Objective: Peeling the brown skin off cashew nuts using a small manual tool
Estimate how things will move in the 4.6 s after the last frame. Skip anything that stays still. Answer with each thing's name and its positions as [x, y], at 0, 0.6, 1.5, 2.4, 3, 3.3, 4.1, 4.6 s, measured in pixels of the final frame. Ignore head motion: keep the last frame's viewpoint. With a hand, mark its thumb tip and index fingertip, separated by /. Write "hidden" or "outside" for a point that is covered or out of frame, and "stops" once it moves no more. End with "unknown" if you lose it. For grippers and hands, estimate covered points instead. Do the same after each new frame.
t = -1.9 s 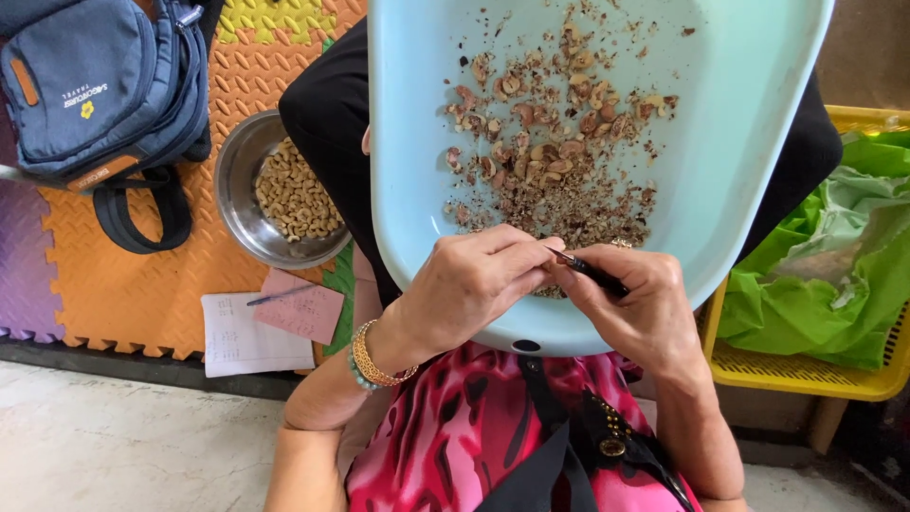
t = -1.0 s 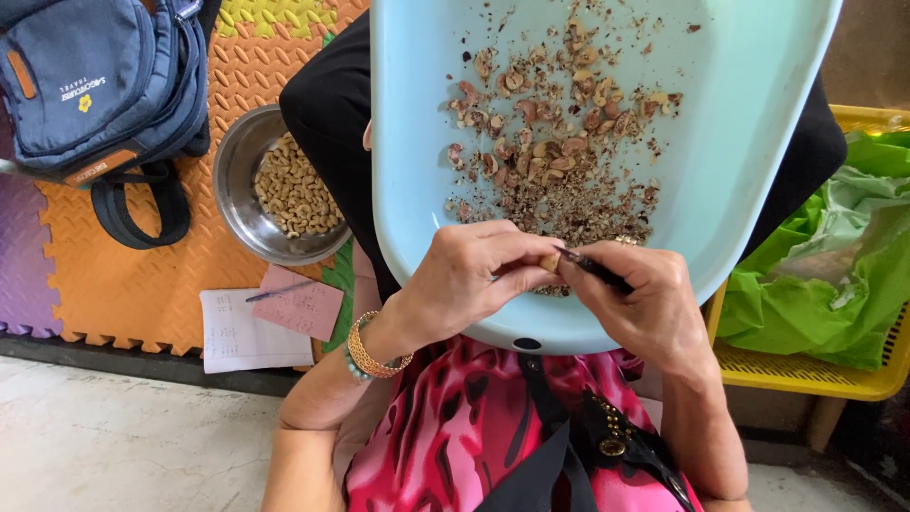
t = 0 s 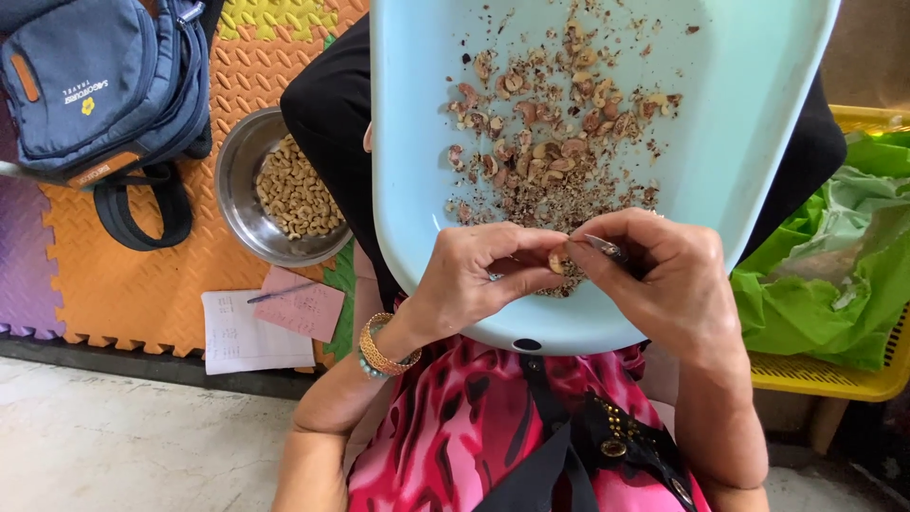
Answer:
small black-handled peeling knife: [614, 253] [576, 277] [565, 277] [610, 280] [568, 274] [565, 273] [611, 275] [564, 272]
cashew nut: [559, 262] [540, 251] [537, 257] [526, 249] stops
left hand: [559, 277]/[564, 239] [543, 277]/[550, 235] [540, 282]/[542, 243] [534, 272]/[529, 235] [525, 268]/[531, 230] [528, 272]/[532, 231] [518, 270]/[529, 239] [526, 275]/[523, 236]
right hand: [580, 248]/[579, 243] [571, 280]/[559, 264] [563, 280]/[553, 265] [561, 257]/[551, 241] [558, 277]/[552, 257] [557, 275]/[548, 257] [560, 261]/[549, 242] [556, 272]/[552, 254]

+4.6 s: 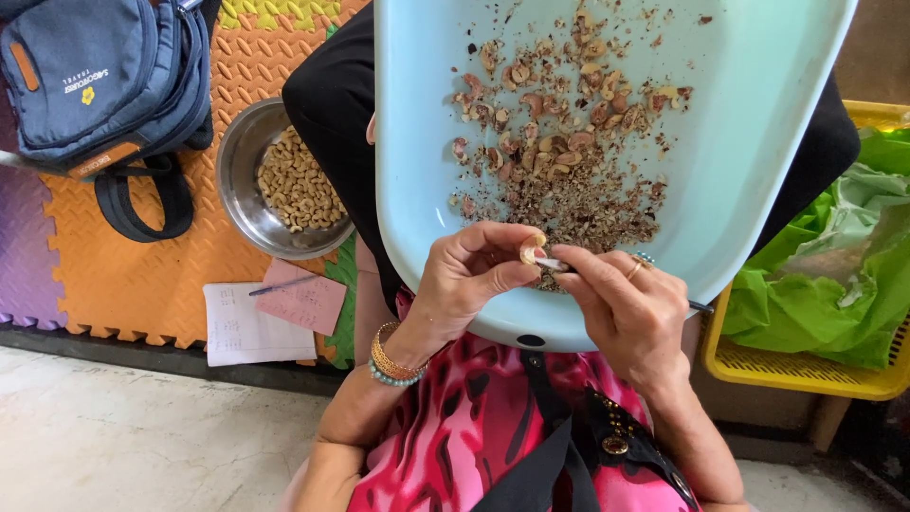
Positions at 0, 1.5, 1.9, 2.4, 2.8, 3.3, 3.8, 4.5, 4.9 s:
small black-handled peeling knife: [572, 269] [568, 273] [578, 261] [590, 273] [597, 270] [585, 257] [609, 257] [619, 261] [620, 261]
cashew nut: [532, 250] [533, 252] [537, 257] [547, 263] [547, 261] [534, 252] hidden hidden hidden
left hand: [532, 271]/[530, 232] [538, 275]/[532, 237] [542, 284]/[538, 244] [541, 269]/[543, 252] [545, 278]/[548, 251] [526, 263]/[537, 251] [295, 175]/[279, 164] [504, 94]/[510, 59] [577, 64]/[579, 74]
right hand: [563, 269]/[559, 250] [562, 272]/[557, 260] [576, 264]/[567, 250] [555, 266]/[552, 249] [561, 259]/[561, 254] [581, 258]/[565, 243] [595, 254]/[587, 238] [590, 264]/[597, 239] [590, 263]/[598, 237]

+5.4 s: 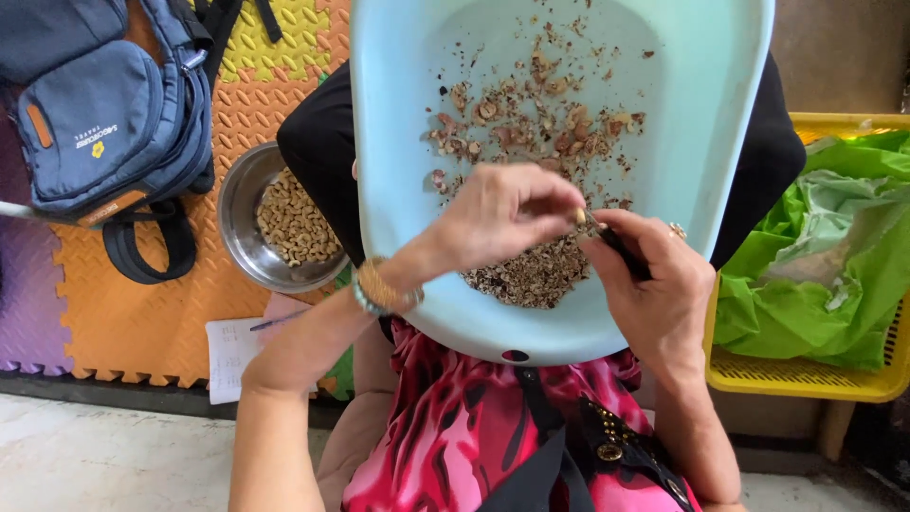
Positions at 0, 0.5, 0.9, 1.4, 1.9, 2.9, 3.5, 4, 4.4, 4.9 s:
small black-handled peeling knife: [620, 249] [610, 267] [603, 265] [569, 281] [562, 282] [552, 280] [549, 281] [546, 280] [548, 279] [551, 265]
cashew nut: [580, 216] [556, 270] [552, 268] [528, 256] [527, 259] [520, 260] [514, 264] stops
left hand: [569, 224]/[581, 208] [552, 292]/[572, 251] [550, 284]/[565, 244] [529, 277]/[540, 236] [527, 276]/[537, 239] [521, 282]/[527, 243] [513, 285]/[519, 248] [507, 286]/[513, 248] stops
right hand: [594, 235]/[600, 211] [573, 259]/[578, 254] [566, 255]/[571, 250] [569, 287]/[555, 275] [558, 285]/[547, 275] [551, 279]/[543, 270] [545, 280]/[539, 270] [545, 281]/[536, 266] [542, 281]/[537, 270] [552, 269]/[545, 255]

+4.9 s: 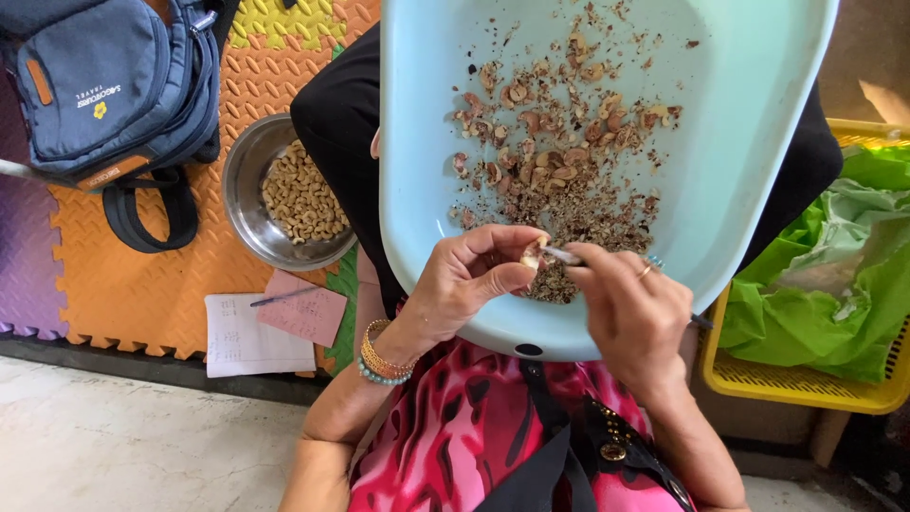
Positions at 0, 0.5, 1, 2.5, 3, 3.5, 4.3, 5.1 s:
small black-handled peeling knife: [579, 260] [571, 275] [572, 271] [569, 273] [569, 275] [570, 269] [600, 272] [571, 257]
left hand: [532, 272]/[538, 234] [539, 276]/[540, 232] [536, 274]/[534, 232] [526, 265]/[532, 226] [529, 269]/[533, 229] [526, 263]/[529, 229] [516, 255]/[522, 227] [526, 265]/[534, 229]
right hand: [580, 265]/[573, 249] [562, 276]/[557, 260] [563, 271]/[557, 260] [561, 275]/[555, 260] [563, 275]/[555, 263] [562, 269]/[555, 257] [559, 257]/[553, 242] [575, 257]/[561, 253]

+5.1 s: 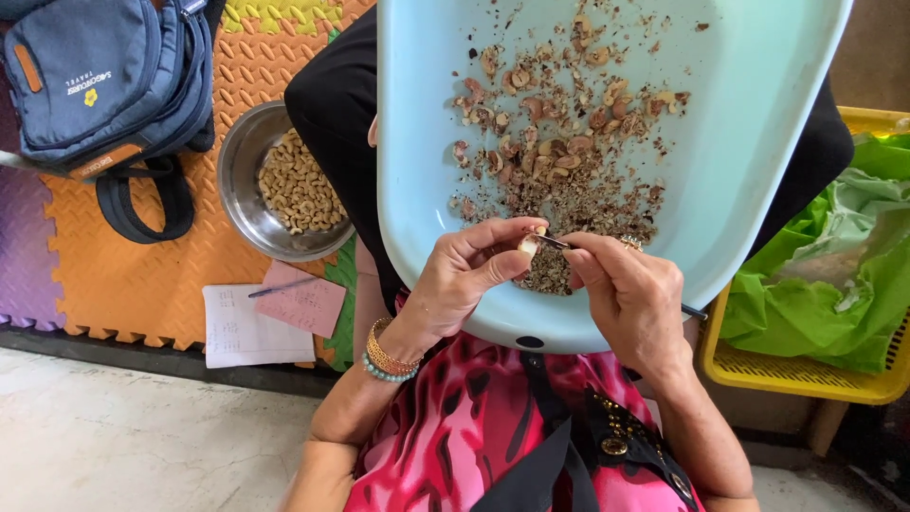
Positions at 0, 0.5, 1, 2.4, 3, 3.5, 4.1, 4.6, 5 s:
small black-handled peeling knife: [574, 249] [574, 250] [575, 250] [577, 247] [579, 244] [588, 248] [598, 253] [581, 265] [601, 268]
cashew nut: [530, 240] [528, 241] [535, 240] [535, 238] [539, 234] [537, 232] [550, 246] [540, 251] [547, 258]
left hand: [528, 257]/[537, 220] [526, 258]/[533, 220] [532, 253]/[543, 219] [531, 255]/[543, 221] [535, 249]/[547, 212] [537, 252]/[538, 211] [537, 244]/[544, 227] [538, 258]/[543, 231] [538, 278]/[546, 237]

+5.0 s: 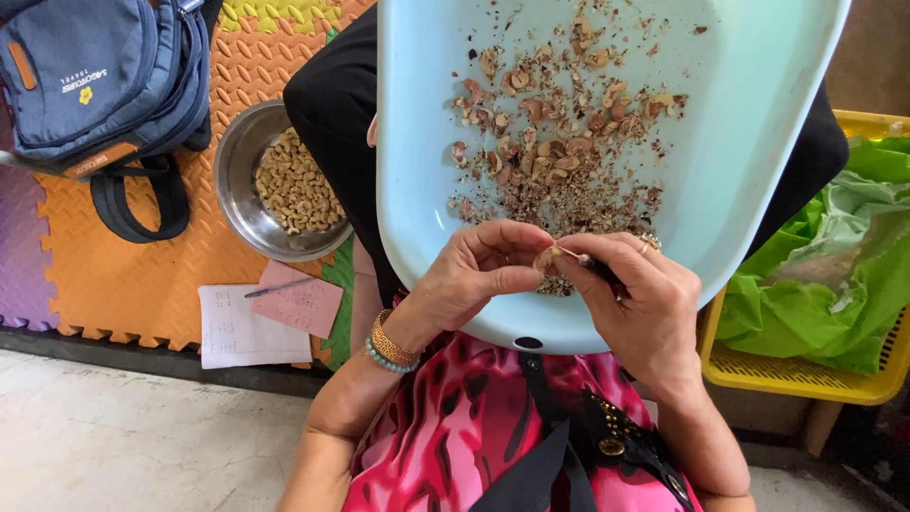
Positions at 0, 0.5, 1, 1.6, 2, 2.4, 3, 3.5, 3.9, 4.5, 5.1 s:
small black-handled peeling knife: [600, 269] [614, 274] [598, 272] [572, 290] [568, 290] [567, 287] [566, 286] [566, 282] [565, 275] [589, 268] [579, 270]
cashew nut: [546, 259] [547, 257] [551, 268] [539, 262] [538, 262] [535, 260] [535, 262] [534, 261] [534, 264] [543, 265] [525, 254]
right hand: [563, 252]/[560, 244] [580, 269]/[576, 251] [564, 266]/[566, 248] [571, 294]/[554, 279] [559, 292]/[557, 273] [558, 291]/[555, 276] [553, 289]/[551, 273] [554, 282]/[552, 271] [557, 278]/[555, 258] [556, 263]/[559, 251] [577, 274]/[562, 262]

